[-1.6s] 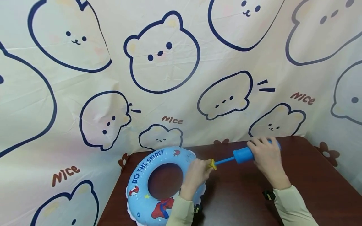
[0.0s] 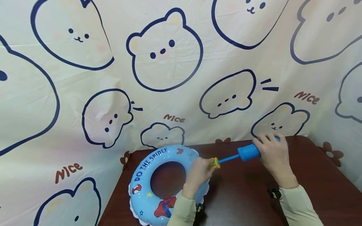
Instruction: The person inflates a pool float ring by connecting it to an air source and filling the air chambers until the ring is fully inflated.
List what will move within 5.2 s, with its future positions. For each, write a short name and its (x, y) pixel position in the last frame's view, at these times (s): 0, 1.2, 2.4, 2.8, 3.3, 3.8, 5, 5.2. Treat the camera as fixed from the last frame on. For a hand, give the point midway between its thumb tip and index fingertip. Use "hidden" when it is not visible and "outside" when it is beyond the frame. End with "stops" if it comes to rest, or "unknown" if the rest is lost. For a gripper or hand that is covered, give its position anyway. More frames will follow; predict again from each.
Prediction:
blue hand pump with yellow nozzle: (247, 153) (254, 151) (229, 164) (236, 161) (255, 156) (248, 158) (249, 154) (253, 153)
right hand: (252, 148) (260, 147) (233, 164) (241, 159) (261, 156) (252, 157) (254, 152) (257, 151)

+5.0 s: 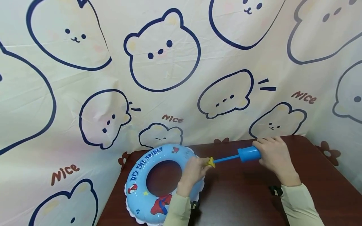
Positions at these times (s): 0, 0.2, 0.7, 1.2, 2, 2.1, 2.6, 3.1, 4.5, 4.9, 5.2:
blue hand pump with yellow nozzle: (247, 154) (251, 153) (231, 159) (223, 161) (232, 158) (237, 157) (247, 154) (226, 162) (233, 159) (226, 162) (235, 157)
right hand: (252, 152) (255, 151) (234, 157) (224, 160) (234, 157) (240, 155) (250, 153) (227, 158) (235, 156) (228, 160) (238, 155)

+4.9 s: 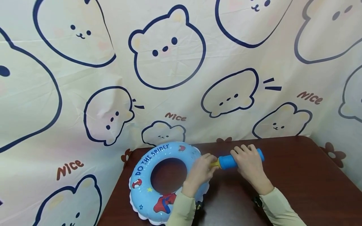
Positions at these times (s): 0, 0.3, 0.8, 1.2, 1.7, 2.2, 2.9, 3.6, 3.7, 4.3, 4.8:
blue hand pump with yellow nozzle: (229, 161) (238, 157) (255, 152) (248, 154) (228, 161) (244, 154) (253, 152) (229, 162) (229, 161) (255, 153) (250, 153)
right hand: (231, 159) (241, 155) (262, 148) (252, 151) (229, 157) (248, 151) (258, 148) (229, 160) (231, 160) (261, 149) (254, 150)

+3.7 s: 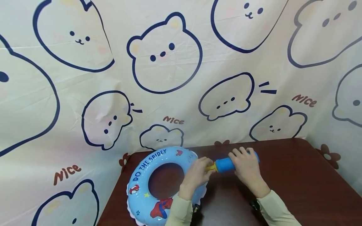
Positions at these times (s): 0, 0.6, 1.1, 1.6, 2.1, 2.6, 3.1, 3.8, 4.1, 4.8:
blue hand pump with yellow nozzle: (227, 164) (252, 155) (247, 155) (226, 163) (235, 158) (254, 153) (237, 157) (234, 158) (249, 153) (236, 158)
right hand: (229, 162) (257, 151) (251, 152) (228, 159) (237, 156) (259, 148) (239, 154) (236, 155) (254, 149) (238, 154)

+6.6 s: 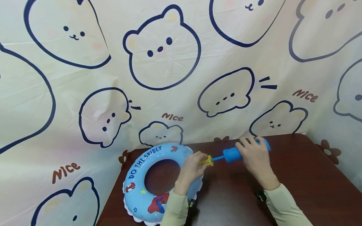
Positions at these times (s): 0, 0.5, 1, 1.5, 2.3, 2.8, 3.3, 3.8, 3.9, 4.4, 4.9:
blue hand pump with yellow nozzle: (234, 154) (223, 159) (243, 150) (250, 148) (225, 159) (236, 153) (244, 149) (224, 158) (222, 159) (234, 152) (245, 149)
right hand: (236, 149) (225, 155) (247, 146) (255, 144) (226, 156) (239, 149) (246, 145) (226, 153) (225, 155) (237, 148) (247, 144)

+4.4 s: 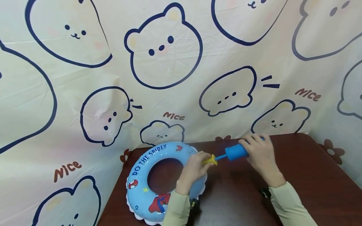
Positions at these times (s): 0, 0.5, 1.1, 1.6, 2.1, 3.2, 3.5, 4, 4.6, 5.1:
blue hand pump with yellow nozzle: (236, 152) (246, 149) (225, 158) (234, 153) (252, 146) (226, 157) (238, 151) (251, 147) (232, 154) (225, 159)
right hand: (239, 148) (249, 143) (226, 153) (236, 148) (258, 140) (229, 153) (241, 147) (257, 142) (234, 149) (226, 158)

